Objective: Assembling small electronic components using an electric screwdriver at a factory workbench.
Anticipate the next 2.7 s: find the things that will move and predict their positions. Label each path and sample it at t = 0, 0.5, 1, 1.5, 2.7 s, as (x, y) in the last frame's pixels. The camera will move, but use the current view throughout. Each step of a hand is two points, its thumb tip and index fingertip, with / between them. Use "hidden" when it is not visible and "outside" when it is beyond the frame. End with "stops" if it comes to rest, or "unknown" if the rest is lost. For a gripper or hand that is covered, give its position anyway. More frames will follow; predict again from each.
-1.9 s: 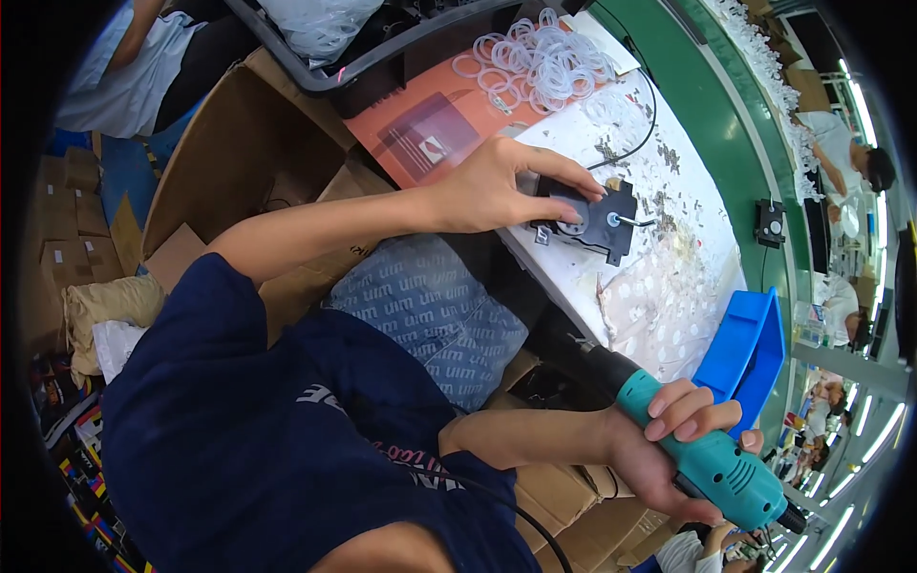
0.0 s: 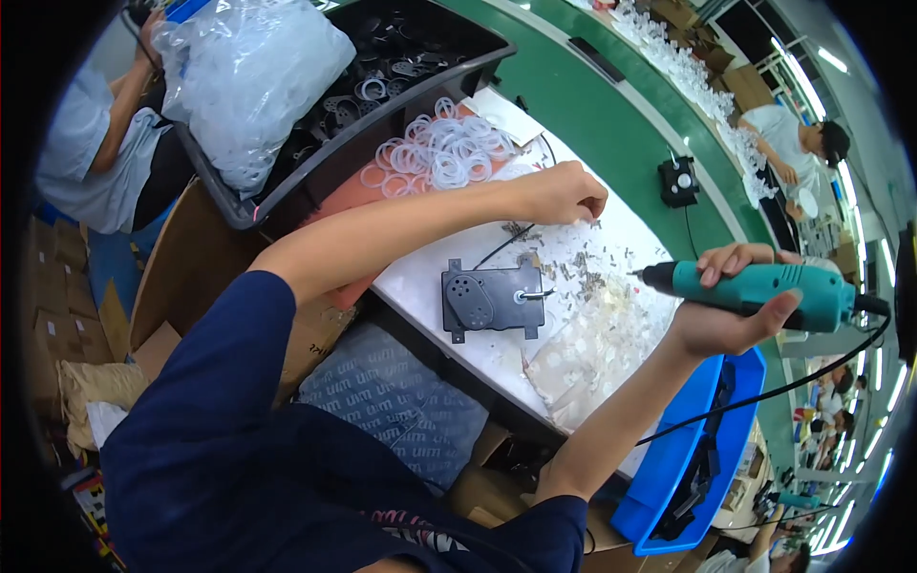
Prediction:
teal electric screwdriver: (757, 291) (706, 294) (700, 291) (705, 303) (584, 187)
left hand: (589, 222)/(594, 217) (582, 257)/(603, 236) (579, 262)/(611, 239) (573, 210)/(586, 197) (470, 347)/(454, 335)
right hand: (799, 303)/(776, 242) (781, 341)/(760, 264) (775, 340)/(749, 254) (812, 341)/(766, 252) (599, 200)/(573, 136)

